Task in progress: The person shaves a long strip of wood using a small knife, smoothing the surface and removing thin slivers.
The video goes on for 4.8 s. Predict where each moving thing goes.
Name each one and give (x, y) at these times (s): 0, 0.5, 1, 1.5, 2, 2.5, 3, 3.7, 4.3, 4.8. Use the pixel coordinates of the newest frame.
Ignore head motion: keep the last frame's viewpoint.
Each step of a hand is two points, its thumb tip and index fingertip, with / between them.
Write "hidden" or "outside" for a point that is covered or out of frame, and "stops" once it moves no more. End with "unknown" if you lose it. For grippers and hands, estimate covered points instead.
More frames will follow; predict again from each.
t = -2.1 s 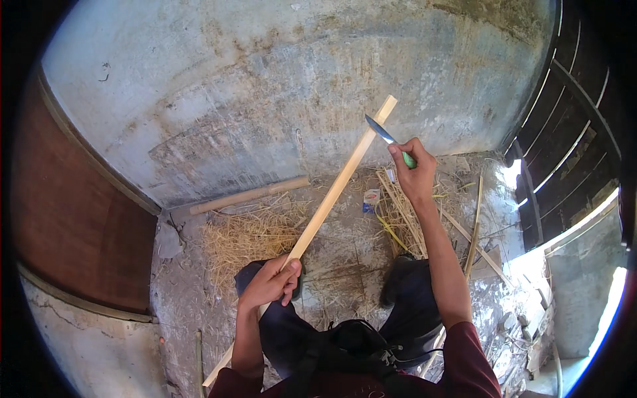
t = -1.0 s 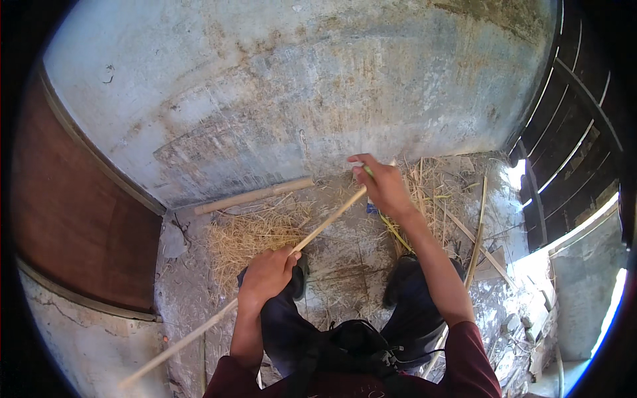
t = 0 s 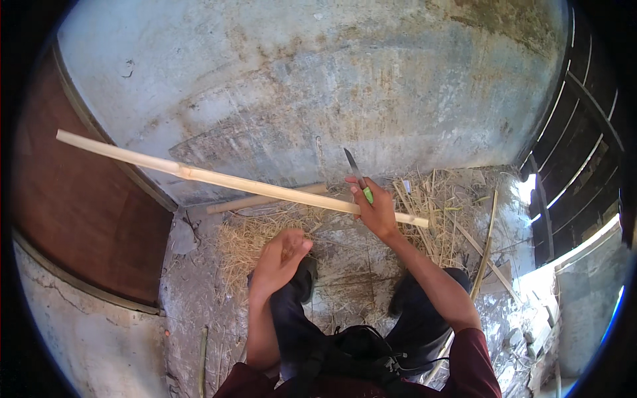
long pale bamboo strip: (244, 185) (234, 178) (355, 140) (414, 137) (393, 131) (354, 133) (327, 142) (327, 141) (317, 145) (317, 145)
small green-handled knife: (359, 178) (364, 181) (387, 172) (423, 162) (389, 177) (358, 200) (339, 219) (342, 220) (338, 225) (340, 227)
left hand: (306, 242)/(303, 239) (309, 210)/(322, 214) (354, 239)/(355, 244) (350, 224)/(352, 233) (342, 204)/(344, 215) (330, 216)/(324, 212) (315, 224)/(307, 215) (308, 228)/(301, 224) (303, 230)/(299, 223) (302, 230)/(298, 230)
right hand: (353, 187)/(350, 181) (356, 187)/(346, 184) (369, 182)/(357, 175) (393, 165)/(390, 158) (393, 183)/(409, 165) (362, 210)/(371, 198) (345, 231)/(348, 219) (344, 233)/(348, 222) (342, 236)/(347, 226) (343, 237)/(348, 230)

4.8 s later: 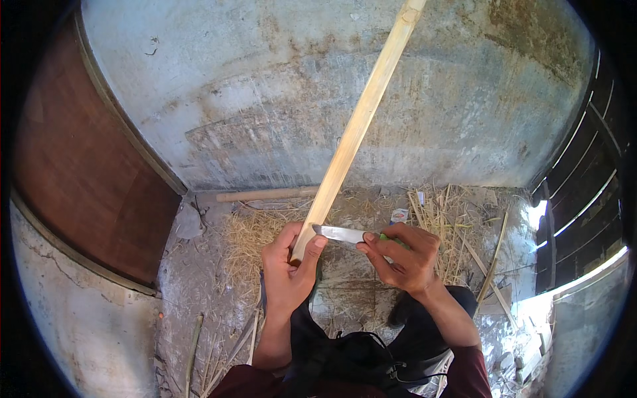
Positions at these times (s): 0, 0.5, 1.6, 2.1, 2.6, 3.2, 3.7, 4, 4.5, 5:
long pale bamboo strip: (347, 149) (348, 149) (348, 148) (353, 146) (347, 150) (365, 162) (376, 174) (387, 177) (356, 171) (352, 170)
small green-handled knife: (361, 237) (362, 237) (362, 236) (365, 232) (370, 223) (400, 200) (435, 169) (465, 156) (420, 225) (384, 205)
left hand: (322, 235)/(317, 235) (321, 235)/(315, 237) (324, 229)/(315, 240) (324, 224)/(314, 242) (329, 231)/(323, 240) (338, 248)/(326, 256) (336, 267)/(319, 282) (336, 275)/(321, 287) (325, 258)/(330, 271) (333, 255)/(333, 265)
right hand: (363, 247)/(370, 241) (362, 249)/(370, 242) (362, 247)/(369, 242) (368, 243)/(375, 238) (373, 232)/(382, 231) (397, 201)/(406, 202) (433, 175)/(440, 179) (464, 164)/(464, 168) (415, 234)/(418, 229) (384, 213)/(383, 191)

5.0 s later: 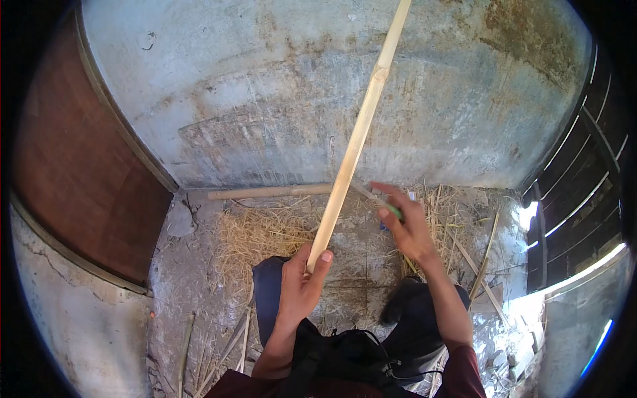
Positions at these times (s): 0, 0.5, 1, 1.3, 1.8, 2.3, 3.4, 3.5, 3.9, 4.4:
long pale bamboo strip: (347, 167) (357, 163) (355, 164) (363, 163) (364, 164) (361, 162) (360, 162) (355, 160) (360, 164) (371, 168)
small green-handled knife: (378, 202) (342, 244) (337, 252) (335, 258) (337, 260) (336, 260) (340, 260) (338, 258) (351, 235) (360, 225)
left hand: (328, 251)/(328, 261) (341, 264)/(338, 261) (335, 261)/(336, 259) (335, 261)/(336, 257) (333, 264)/(332, 262) (330, 264)/(336, 273) (322, 267)/(317, 288) (325, 269)/(324, 282) (345, 268)/(336, 269) (341, 265)/(332, 274)
right hand: (379, 210)/(378, 189) (342, 254)/(348, 241) (336, 262)/(345, 241) (338, 270)/(344, 257) (338, 271)/(344, 257) (336, 272)/(347, 258) (336, 273)/(348, 259) (336, 270)/(350, 258) (355, 241)/(371, 238) (359, 233)/(372, 227)

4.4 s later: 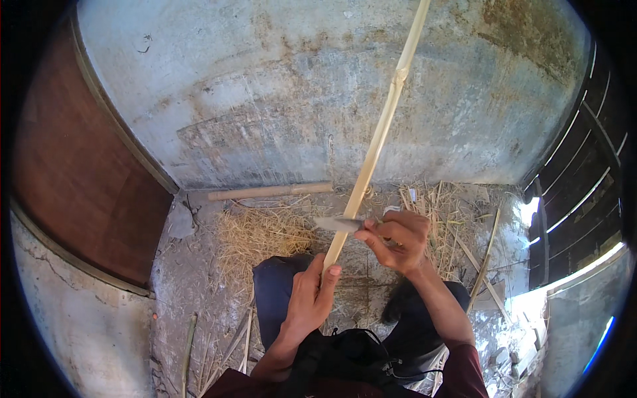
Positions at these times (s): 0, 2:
long pale bamboo strip: (368, 167) (350, 166)
left hand: (340, 265)/(331, 275) (327, 257)/(321, 269)
right hand: (357, 233)/(371, 226) (346, 235)/(357, 226)

